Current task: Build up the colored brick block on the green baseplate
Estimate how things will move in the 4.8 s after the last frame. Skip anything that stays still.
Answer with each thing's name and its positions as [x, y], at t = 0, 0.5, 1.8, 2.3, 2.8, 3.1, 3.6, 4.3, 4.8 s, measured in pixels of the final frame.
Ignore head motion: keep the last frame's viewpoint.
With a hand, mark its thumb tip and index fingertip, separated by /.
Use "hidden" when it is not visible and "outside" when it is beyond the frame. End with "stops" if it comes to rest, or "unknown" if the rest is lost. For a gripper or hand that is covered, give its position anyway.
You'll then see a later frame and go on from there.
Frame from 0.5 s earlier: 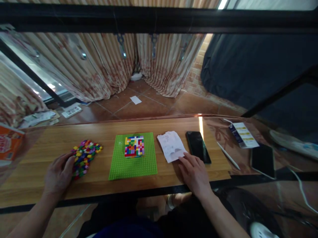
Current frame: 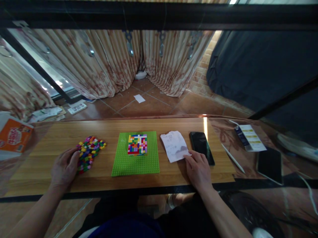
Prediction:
white paper sheet: [174, 145] [175, 144] [179, 143] hidden hidden hidden [235, 148] stops
left hand: [79, 153]/[80, 150] [78, 153]/[80, 151] [63, 157]/[70, 153] [62, 172]/[69, 163] [82, 172]/[88, 165] [83, 168]/[91, 165] [86, 164]/[92, 160] [132, 151]/[137, 148] [151, 151]/[153, 147]

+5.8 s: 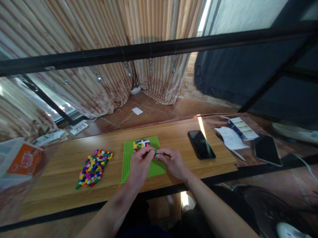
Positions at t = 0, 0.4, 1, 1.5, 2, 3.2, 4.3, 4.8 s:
small green brick: [156, 153] hidden hidden hidden hidden hidden [142, 152] [151, 155]
left hand: [155, 151]/[157, 152] [143, 149]/[144, 148] [143, 147]/[143, 145] [143, 147]/[147, 147] [145, 147]/[149, 148] [140, 148]/[142, 147] [141, 154]/[144, 149] [150, 157]/[154, 156]
right hand: [156, 156]/[154, 158] [160, 152]/[158, 153] [160, 152]/[159, 153] [164, 146]/[163, 147] [164, 146]/[164, 147] [162, 148]/[162, 149] [155, 152]/[155, 152] [152, 156]/[151, 155]

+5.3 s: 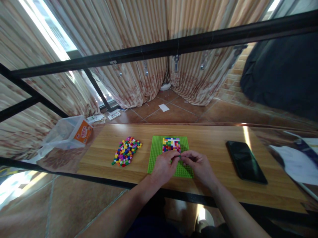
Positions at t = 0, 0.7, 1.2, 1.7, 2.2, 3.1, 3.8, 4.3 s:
left hand: [178, 157]/[182, 156] [169, 147]/[170, 148] [170, 148]/[169, 150] [169, 147]/[169, 150] [169, 146]/[169, 149] [166, 144]/[169, 147] [139, 150]/[140, 147] [150, 147]/[151, 147]

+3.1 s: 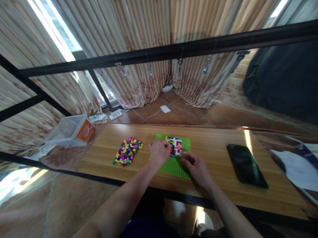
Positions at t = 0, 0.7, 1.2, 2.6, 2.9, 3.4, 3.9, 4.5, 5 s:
left hand: [168, 145]/[170, 148] [140, 150]/[141, 147] [151, 148]/[152, 148] [171, 148]/[172, 150] [171, 148]/[172, 150] [155, 153]/[159, 149] [138, 151]/[140, 148] [150, 152]/[153, 152] [172, 152]/[175, 150]
right hand: [183, 158]/[180, 154] [184, 160]/[181, 158] [184, 160]/[180, 160] [184, 159]/[180, 159] [183, 160]/[180, 160] [183, 164]/[179, 164] stops

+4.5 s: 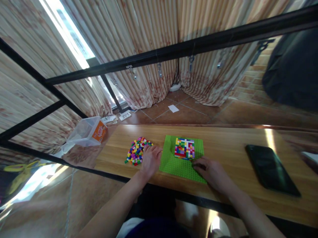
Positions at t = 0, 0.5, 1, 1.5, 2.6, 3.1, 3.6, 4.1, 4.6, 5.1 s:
left hand: [161, 152]/[164, 152] [184, 152]/[187, 150] [184, 151]/[188, 147] [184, 147]/[183, 142] [153, 144]/[154, 142] [158, 144]/[159, 144] [185, 149]/[187, 151] [185, 150]/[189, 149] [184, 152]/[187, 150] [185, 154]/[189, 153]

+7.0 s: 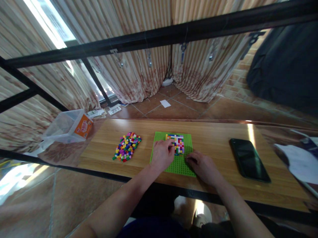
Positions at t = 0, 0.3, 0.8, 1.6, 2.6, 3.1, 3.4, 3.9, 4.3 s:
left hand: [173, 147]/[176, 143] [173, 148]/[176, 143] [167, 146]/[170, 140] [136, 146]/[136, 146] [169, 143]/[172, 143] [169, 146]/[172, 144] [169, 146]/[173, 144] [135, 146]/[139, 142] [134, 145]/[136, 142]

